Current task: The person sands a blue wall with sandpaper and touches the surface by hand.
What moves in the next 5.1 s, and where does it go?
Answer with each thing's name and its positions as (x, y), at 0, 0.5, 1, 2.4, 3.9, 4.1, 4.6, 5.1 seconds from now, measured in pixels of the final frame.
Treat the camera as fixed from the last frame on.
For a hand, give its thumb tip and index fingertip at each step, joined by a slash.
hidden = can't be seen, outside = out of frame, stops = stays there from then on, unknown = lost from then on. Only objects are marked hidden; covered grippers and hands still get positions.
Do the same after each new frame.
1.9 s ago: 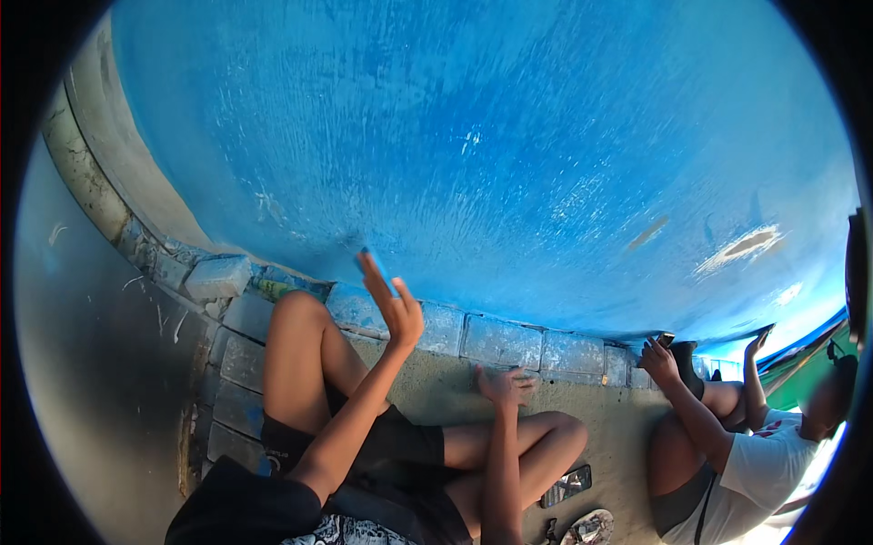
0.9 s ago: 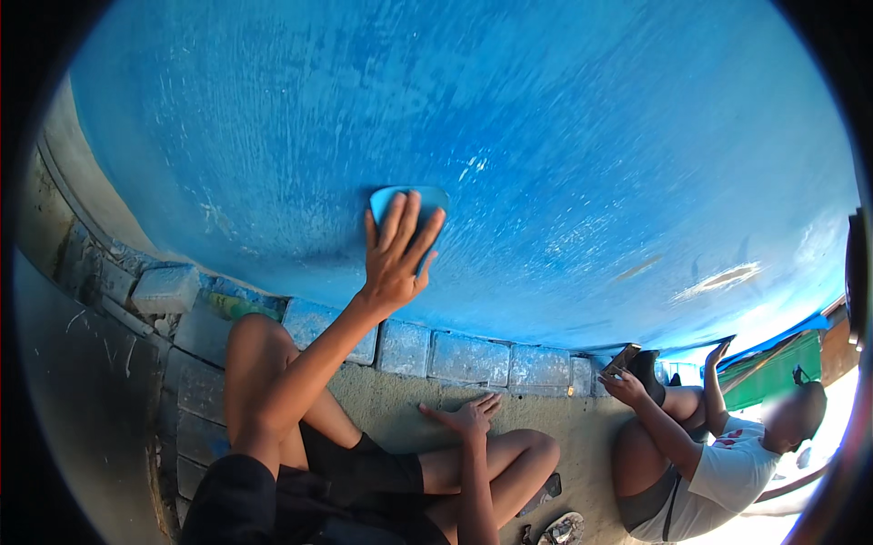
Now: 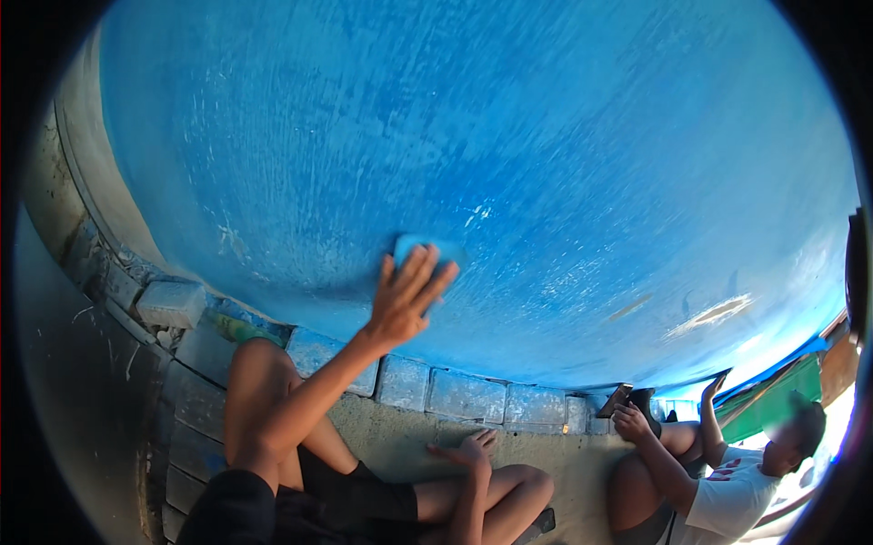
blue sandpaper sheet: (427, 255) (429, 245) (448, 247) (456, 278) (443, 278) (456, 321) (461, 341) (474, 337)
left hand: (429, 291)/(459, 272) (435, 295)/(461, 270) (436, 281)/(468, 255) (440, 315)/(471, 290) (436, 308)/(458, 285) (431, 331)/(466, 319) (431, 350)/(471, 343) (440, 345)/(480, 337)
right hand: (426, 448)/(488, 434) (423, 450)/(485, 429) (427, 451)/(489, 429) (564, 193)/(646, 148) (509, 392)/(523, 374) (452, 435)/(501, 430) (440, 440)/(493, 429) (436, 447)/(497, 434)

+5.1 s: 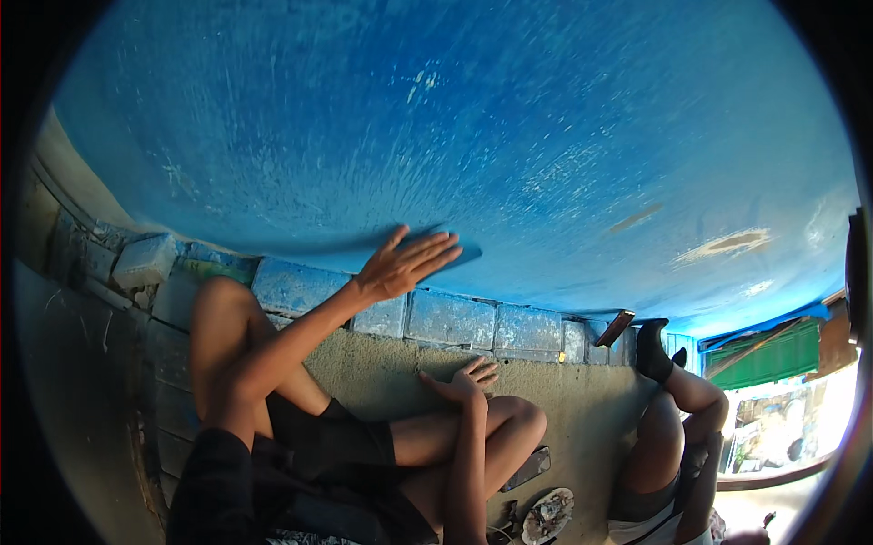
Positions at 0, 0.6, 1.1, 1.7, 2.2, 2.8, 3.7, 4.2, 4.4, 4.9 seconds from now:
blue sandpaper sheet: (450, 251) (437, 212) (416, 222) (419, 222) (391, 175) (359, 175) (346, 139) (347, 146) (368, 162) (364, 185)
left hand: (414, 262)/(456, 250) (407, 234)/(449, 219) (390, 244)/(419, 223) (399, 246)/(428, 227) (392, 217)/(403, 184) (359, 213)/(366, 176) (349, 191)/(355, 146) (350, 194)/(355, 150) (369, 207)/(374, 170) (347, 216)/(372, 189)
right hand: (419, 377)/(486, 361) (418, 379)/(484, 358) (420, 375)/(486, 357) (431, 370)/(490, 357) (433, 368)/(485, 355) (451, 354)/(488, 346) (524, 449)/(538, 480) (527, 445)/(539, 477) (557, 429)/(564, 459) (395, 354)/(410, 359)

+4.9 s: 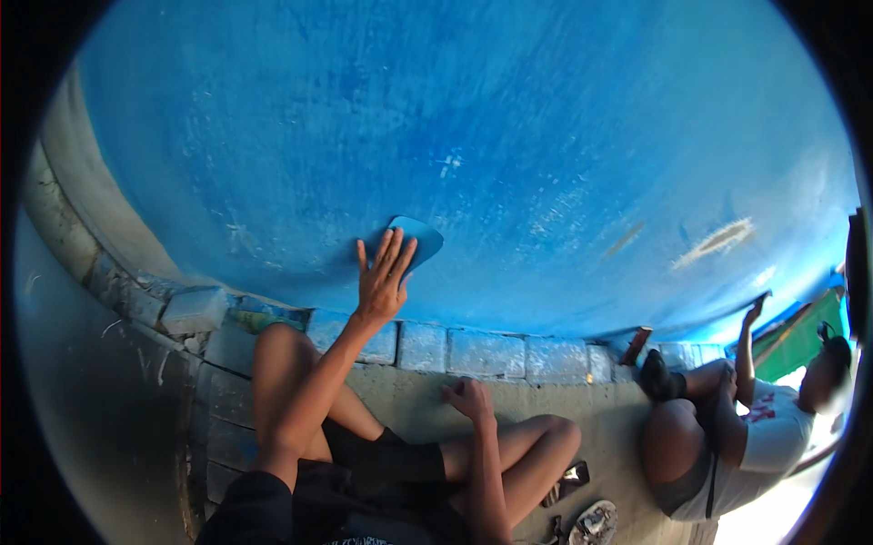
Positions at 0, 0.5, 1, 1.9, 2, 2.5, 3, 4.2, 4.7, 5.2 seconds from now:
blue sandpaper sheet: (412, 240) (431, 327) (385, 316) (401, 286) (394, 301) (409, 285) (405, 271) (397, 274) (384, 278) (395, 300)
left hand: (397, 267)/(420, 243) (433, 333)/(427, 335) (366, 298)/(375, 306) (405, 279)/(401, 293) (399, 290)/(394, 302) (415, 278)/(409, 292) (409, 263)/(403, 281) (400, 271)/(396, 287) (386, 270)/(384, 286) (402, 288)/(397, 300)
right hand: (441, 389)/(455, 393) (455, 381)/(463, 390) (456, 379)/(464, 388) (460, 380)/(466, 391) (457, 380)/(464, 390) (465, 383)/(472, 391) (462, 381)/(468, 391) stops

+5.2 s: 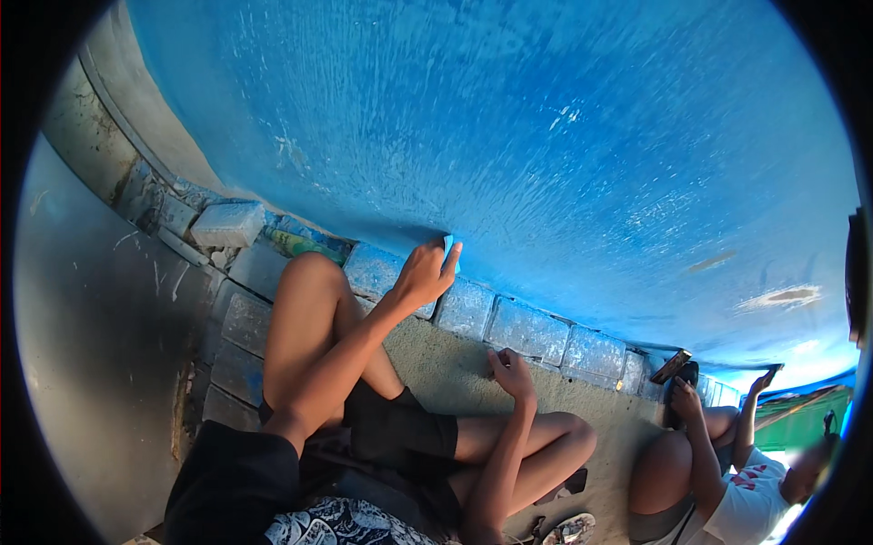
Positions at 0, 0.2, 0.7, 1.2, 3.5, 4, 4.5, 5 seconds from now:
blue sandpaper sheet: (449, 253) (462, 233) (449, 258) (472, 230) (464, 265) (467, 260) (474, 247) (454, 255)
left hand: (460, 242)/(450, 254) (468, 226)/(460, 244) (456, 252)/(446, 256) (476, 223)/(467, 239) (471, 255)/(455, 269) (478, 250)/(469, 261) (475, 239)/(468, 253) (462, 248)/(453, 260)
right hand: (490, 351)/(494, 361) (492, 355)/(495, 364) (487, 350)/(491, 360) (494, 355)/(497, 365) outside (515, 350)/(514, 355) (480, 352)/(483, 360) (477, 351)/(480, 359)

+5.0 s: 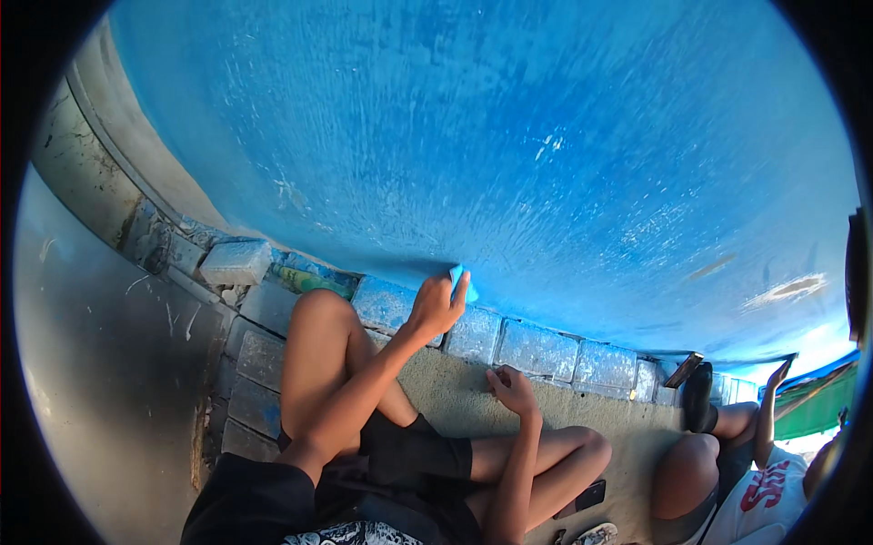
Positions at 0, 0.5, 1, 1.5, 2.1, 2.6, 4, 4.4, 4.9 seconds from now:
blue sandpaper sheet: (462, 283) (471, 284) (482, 277) (473, 290) (481, 274) (471, 283) (487, 284) (485, 286) (502, 282)
left hand: (469, 276)/(461, 288) (475, 274)/(467, 286) (482, 272)/(476, 288) (483, 284)/(476, 296) (487, 270)/(481, 284) (480, 271)/(476, 286) (496, 283)/(487, 290) (492, 282)/(485, 288) (505, 276)/(499, 283)

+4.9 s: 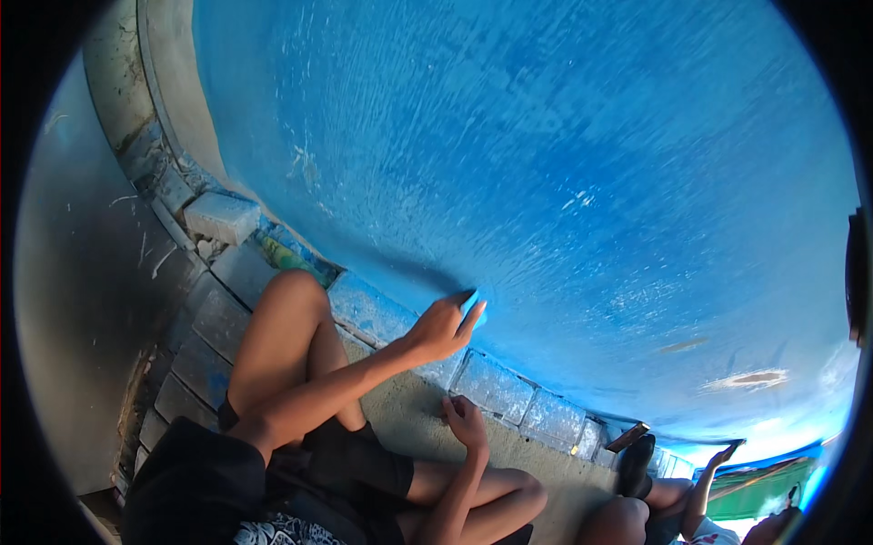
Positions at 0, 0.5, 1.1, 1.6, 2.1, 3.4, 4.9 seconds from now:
blue sandpaper sheet: (472, 307) (456, 288) (446, 282) (441, 273) (416, 277) (435, 295) (426, 301)
left hand: (476, 301)/(468, 306) (457, 285)/(450, 298) (447, 270)/(436, 288) (444, 264)/(435, 283) (421, 266)/(415, 283) (440, 286)/(432, 299) (433, 292)/(425, 307)

